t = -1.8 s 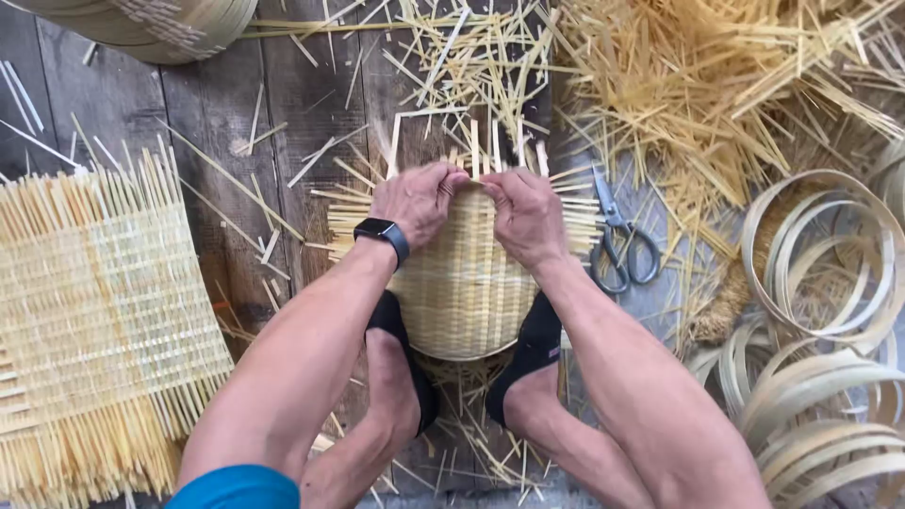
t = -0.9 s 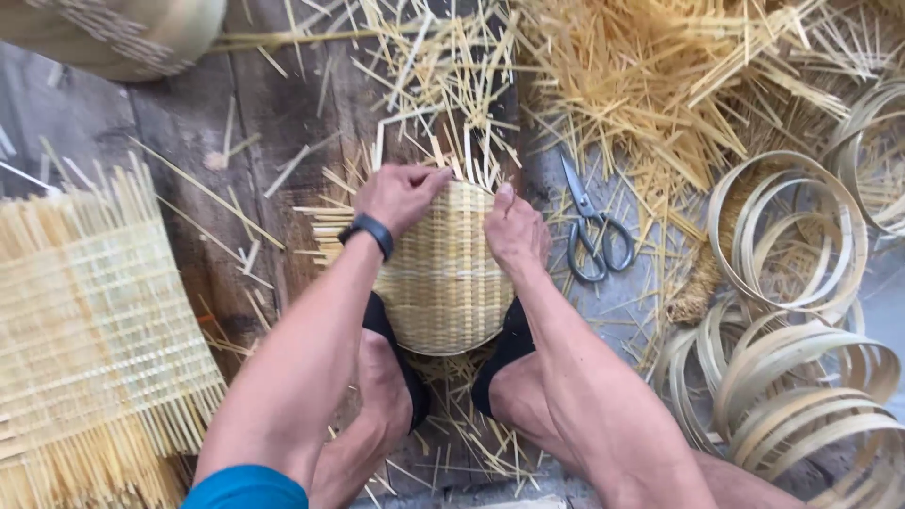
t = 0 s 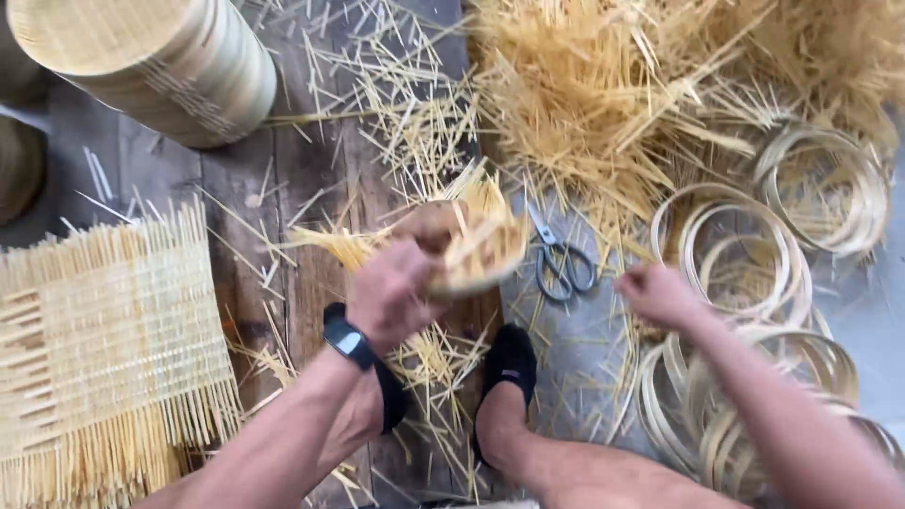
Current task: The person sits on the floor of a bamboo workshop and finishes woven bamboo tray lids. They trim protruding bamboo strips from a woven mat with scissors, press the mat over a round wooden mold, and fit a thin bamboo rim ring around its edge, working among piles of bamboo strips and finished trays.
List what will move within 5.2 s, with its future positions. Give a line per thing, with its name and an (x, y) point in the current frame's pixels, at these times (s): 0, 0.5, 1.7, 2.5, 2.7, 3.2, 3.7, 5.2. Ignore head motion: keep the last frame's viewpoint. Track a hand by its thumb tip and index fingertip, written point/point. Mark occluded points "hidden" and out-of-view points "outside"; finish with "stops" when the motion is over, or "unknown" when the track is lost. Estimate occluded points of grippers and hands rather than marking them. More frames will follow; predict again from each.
round woven bamboo tray: (460, 252) (436, 248) (418, 250) (422, 256) (421, 260) (415, 252) (423, 257) (426, 264)
round wooden mold: (441, 238) (436, 248) (418, 250) (422, 256) (421, 260) (415, 252) (423, 257) (426, 264)
metal scissors: (554, 252) (549, 242) (507, 231) (505, 224) (507, 228) (516, 224) (508, 218) (518, 240)
left hand: (450, 292)/(439, 267) (461, 294)/(442, 207) (459, 267)/(399, 214) (462, 275)/(405, 214) (454, 282)/(407, 211) (451, 283)/(401, 208) (438, 286)/(425, 213) (449, 288)/(425, 215)
right hand: (618, 282)/(625, 283) (556, 280)/(560, 268) (515, 262)/(541, 242) (511, 246)/(537, 237) (528, 239)/(540, 234) (537, 238)/(548, 235) (511, 239)/(539, 229) (534, 260)/(547, 253)

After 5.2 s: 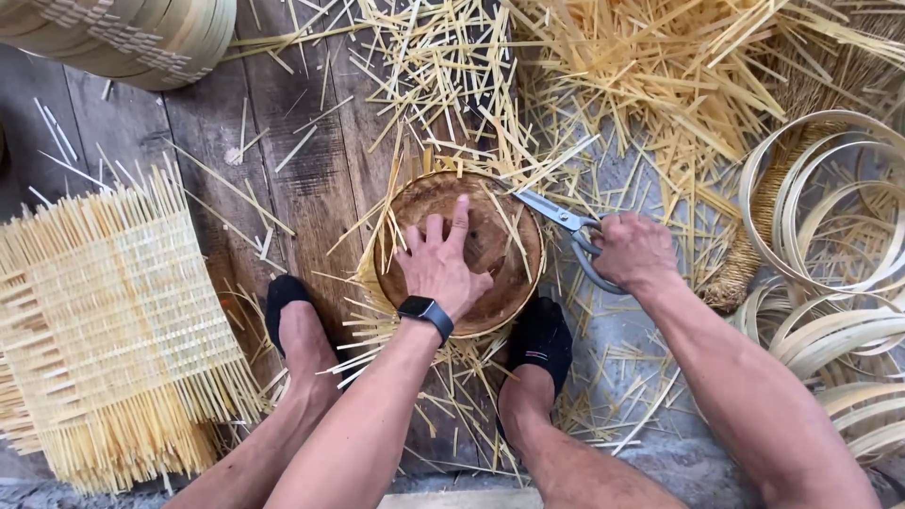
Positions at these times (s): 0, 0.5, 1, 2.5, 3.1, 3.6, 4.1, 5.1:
round woven bamboo tray: (460, 254) (462, 251) (457, 247) (452, 242) (449, 244) (454, 251) (454, 265) (470, 276)
round wooden mold: (460, 254) (462, 251) (457, 247) (452, 242) (449, 244) (454, 251) (454, 265) (470, 277)
metal scissors: (577, 225) (553, 205) (583, 204) (561, 202) (561, 201) (559, 200) (532, 208) (659, 190)
left hand: (487, 282)/(459, 194) (486, 289)/(471, 199) (468, 289)/(475, 204) (482, 259)/(406, 196) (468, 273)/(424, 192) (457, 287)/(458, 200) (436, 302)/(489, 237) (503, 199)/(485, 187)
right hand: (595, 239)/(612, 230) (567, 230)/(605, 213) (591, 232)/(630, 198) (551, 207)/(590, 189) (586, 208)/(601, 199) (566, 219)/(596, 198) (564, 219)/(593, 196) (534, 262)/(543, 252)

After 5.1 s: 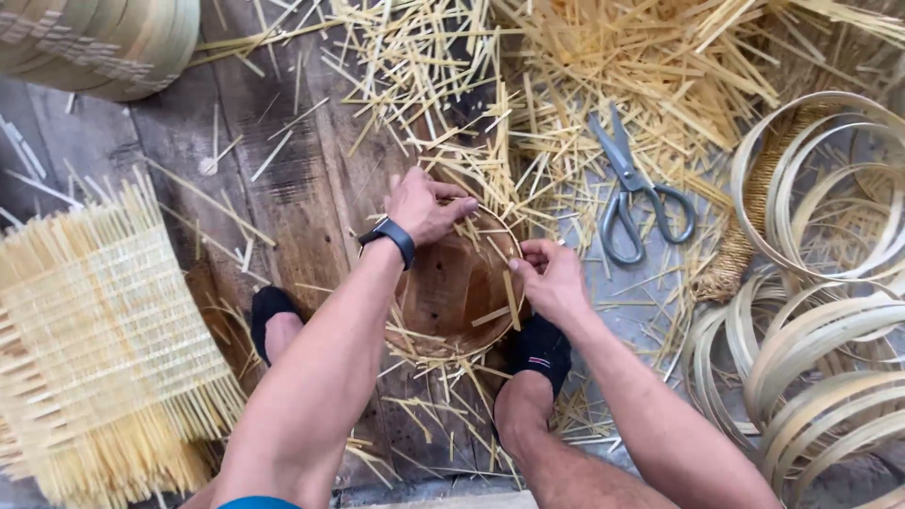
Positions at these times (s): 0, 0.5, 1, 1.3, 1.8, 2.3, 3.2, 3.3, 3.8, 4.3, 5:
round woven bamboo tray: (450, 279) (450, 280) (447, 271) (458, 248) (461, 237) (427, 246) (413, 240) (415, 240) outside outside hidden
round wooden mold: (450, 280) (450, 283) (446, 270) (458, 247) (460, 234) (453, 256) (634, 247) (634, 255) (630, 247) (641, 244) (469, 218)
left hand: (480, 199)/(461, 187) (450, 187)/(437, 186) (373, 242)/(360, 239) (389, 291)/(401, 288) (434, 302)/(438, 296) (392, 282)/(387, 238) (448, 243)/(411, 202) (499, 283)/(479, 234) (179, 148)/(193, 135) outside (357, 223)/(366, 217)
right hand: (514, 262)/(523, 250) (514, 273)/(534, 264) (512, 282)/(533, 272) (514, 296)/(511, 296) (516, 283)/(511, 281) (442, 325)/(486, 211) (595, 258)/(669, 232) (594, 262)/(666, 231) (591, 256)/(666, 233) (600, 263)/(680, 237) (562, 204)/(512, 194)

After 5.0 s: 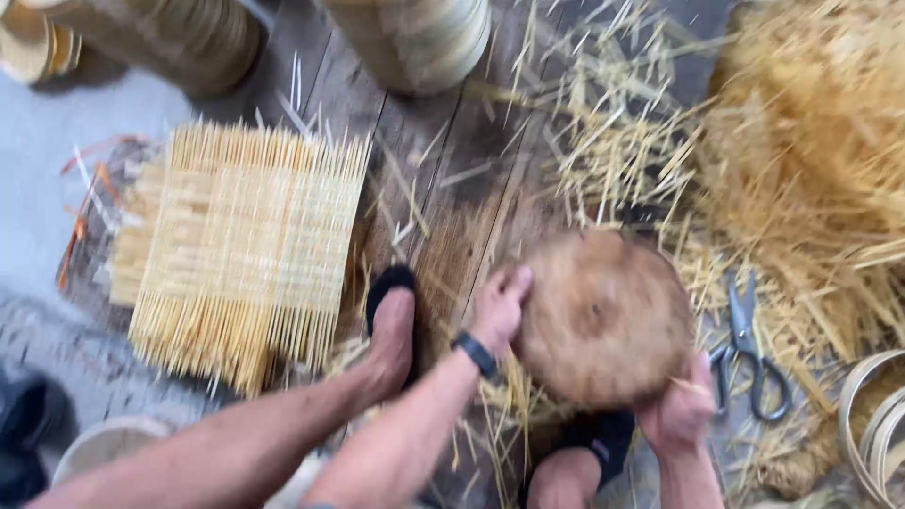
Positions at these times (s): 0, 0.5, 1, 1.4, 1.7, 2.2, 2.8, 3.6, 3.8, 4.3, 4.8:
round wooden mold: (600, 317) (554, 303) hidden hidden hidden hidden hidden hidden hidden hidden hidden
woven bamboo mat: (254, 243) (244, 246) (562, 310) (572, 313) (588, 309) (601, 307) (590, 316) stops
bamboo rim ring: (880, 424) (880, 424) (880, 424) (880, 424) (880, 424) outside outside outside outside outside (633, 408)
left hand: (526, 270)/(521, 270) (318, 254)/(303, 234) (509, 413)/(554, 381) (542, 366)/(566, 297) (551, 384)/(614, 341) (566, 395)/(625, 341) (723, 317)/(694, 270) (639, 347)/(605, 431) (617, 340)/(600, 426) (535, 289)/(553, 314) (507, 268)/(526, 268)
right hand: (700, 349)/(658, 319) (681, 375)/(677, 370) (658, 368)/(643, 359) (647, 379)/(643, 365) (777, 408)/(797, 402) outside outside (612, 448)/(623, 441) (623, 425)/(631, 423) (875, 413)/(795, 412) (739, 402)/(740, 379)

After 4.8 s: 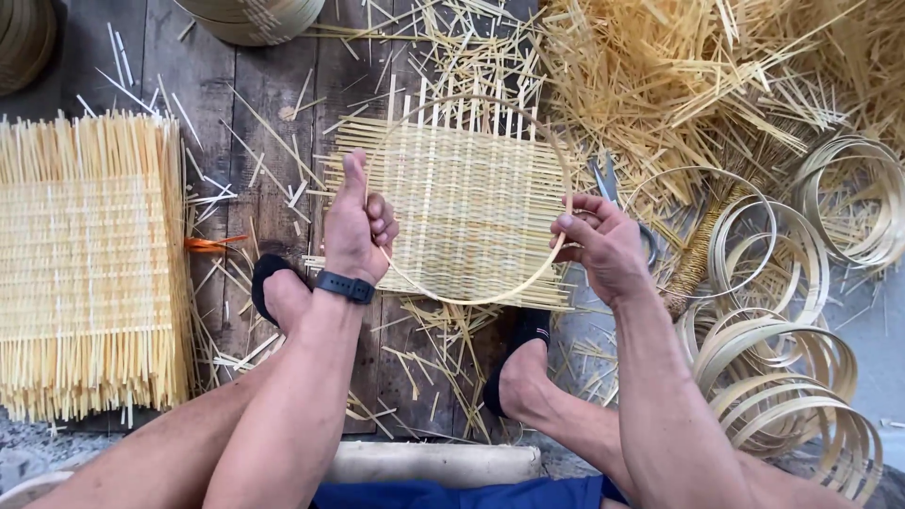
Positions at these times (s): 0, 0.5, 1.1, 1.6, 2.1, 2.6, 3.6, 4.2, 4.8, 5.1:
metal scissors: (611, 198) (611, 198) (611, 198) (611, 198) (611, 198) (611, 198) (611, 198) (611, 198) (611, 198) (617, 221)
woven bamboo mat: (460, 212) (460, 212) (460, 212) (460, 212) (454, 209) (450, 218) (441, 235) (441, 248) (452, 225) (458, 216)
bamboo rim ring: (470, 198) (456, 216) (461, 211) (460, 216) (461, 221) (454, 229) (444, 243) (443, 254) (456, 233) (463, 220)
left hand: (353, 165)/(372, 162) (384, 217)/(379, 206) (392, 224)/(380, 217) (392, 211)/(380, 212) (456, 159)/(453, 144) (452, 161)/(451, 164) (422, 146)/(416, 148) (400, 183)/(381, 197) (434, 323)/(453, 311) (459, 257)/(461, 193)
right hand: (566, 216)/(564, 201) (527, 217)/(532, 196) (532, 204)/(537, 200) (532, 213)/(535, 211) (421, 303)/(423, 234) (463, 177)/(464, 153) (438, 135)/(437, 153) (451, 143)/(459, 130) (574, 292)/(575, 290) (580, 279)/(617, 253)

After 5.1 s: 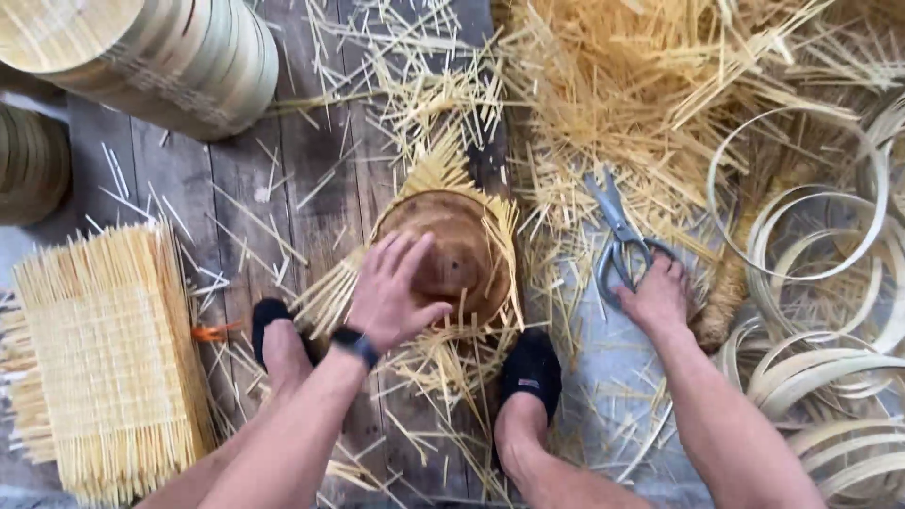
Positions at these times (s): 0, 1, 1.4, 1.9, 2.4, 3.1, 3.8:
round wooden mold: (443, 262) (441, 278) (441, 274) (444, 276) (438, 269) (448, 281) (444, 274)
metal scissors: (625, 238) (528, 272) (535, 251) (546, 248) (545, 238) (545, 242) (519, 226)
woven bamboo mat: (438, 257) (441, 275) (441, 274) (444, 276) (438, 270) (448, 281) (444, 274)
bamboo rim ring: (443, 262) (441, 278) (441, 274) (444, 276) (438, 269) (448, 281) (444, 274)
left hand: (444, 303)/(430, 236) (491, 285)/(433, 231) (474, 300)/(445, 235) (460, 313)/(457, 244) (485, 303)/(435, 233) (461, 327)/(466, 251) (462, 306)/(427, 230)
right hand: (617, 288)/(662, 251) (533, 296)/(570, 281) (545, 254)/(577, 253) (566, 250)/(580, 248) (575, 256)/(588, 248) (570, 245)/(586, 246) (558, 253)/(570, 234)

